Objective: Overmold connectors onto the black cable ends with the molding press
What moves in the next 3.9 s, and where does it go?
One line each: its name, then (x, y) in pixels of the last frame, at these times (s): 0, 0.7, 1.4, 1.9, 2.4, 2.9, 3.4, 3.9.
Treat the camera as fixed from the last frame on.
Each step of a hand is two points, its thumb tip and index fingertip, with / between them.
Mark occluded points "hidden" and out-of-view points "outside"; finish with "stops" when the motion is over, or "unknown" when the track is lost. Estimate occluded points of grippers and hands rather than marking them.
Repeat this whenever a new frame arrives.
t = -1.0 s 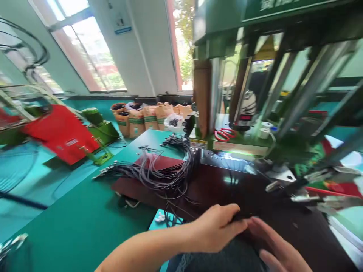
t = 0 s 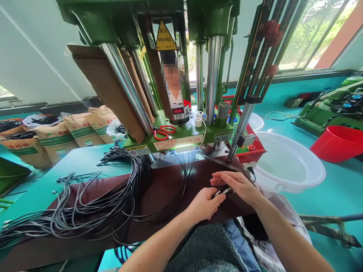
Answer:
bunch of black cables with metal plugs: (186, 240) (187, 239) (183, 237) (187, 244) (189, 244) (186, 243) (183, 245) (186, 247)
metal connector jig bar: (220, 162) (220, 162) (220, 162) (220, 162) (220, 162) (220, 162) (215, 174) (217, 178)
left hand: (225, 193)/(220, 202) (193, 173)/(198, 181) (210, 181)/(214, 189) (210, 180)/(217, 177) (220, 201)/(221, 214) (214, 187)/(214, 198) (211, 187)/(209, 194) (225, 196)/(219, 205)
right hand: (223, 174)/(213, 175) (219, 183)/(217, 188) (212, 180)/(209, 184) (205, 188)/(208, 193) (208, 179)/(199, 171) (214, 171)/(208, 166) (226, 189)/(221, 185) (225, 186)/(218, 181)

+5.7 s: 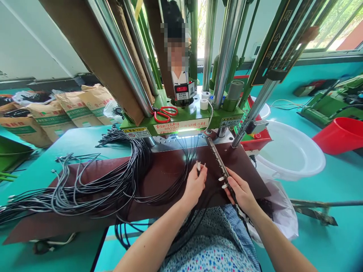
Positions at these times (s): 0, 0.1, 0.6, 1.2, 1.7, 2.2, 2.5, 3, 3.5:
bunch of black cables with metal plugs: (190, 228) (192, 227) (189, 227) (192, 225) (190, 224) (191, 222) stops
metal connector jig bar: (221, 165) (220, 165) (213, 166) (215, 165) (210, 167) stops
left hand: (211, 168)/(208, 172) (213, 169)/(212, 175) (217, 172)/(214, 179) (211, 166)/(206, 172) (211, 167)/(205, 172) (203, 161)/(201, 169) (205, 164)/(203, 170) (196, 156)/(197, 163) (199, 158)/(197, 166)

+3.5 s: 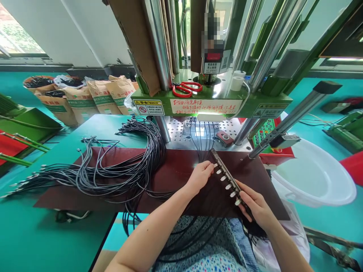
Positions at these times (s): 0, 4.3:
bunch of black cables with metal plugs: (200, 228) (213, 189)
metal connector jig bar: (228, 175) (239, 185)
bunch of black cables with molded ends: (179, 190) (213, 155)
left hand: (215, 164)/(212, 172) (218, 139)/(226, 141)
right hand: (240, 191)/(232, 180) (221, 114)/(218, 116)

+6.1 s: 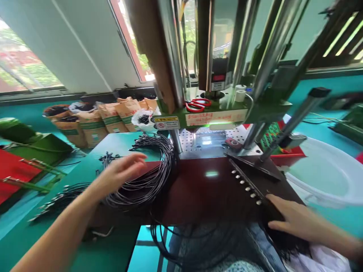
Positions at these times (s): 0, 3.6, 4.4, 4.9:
left hand: (145, 165)/(147, 161) (208, 135)/(205, 133) (207, 136)/(209, 136) (212, 135)/(213, 137)

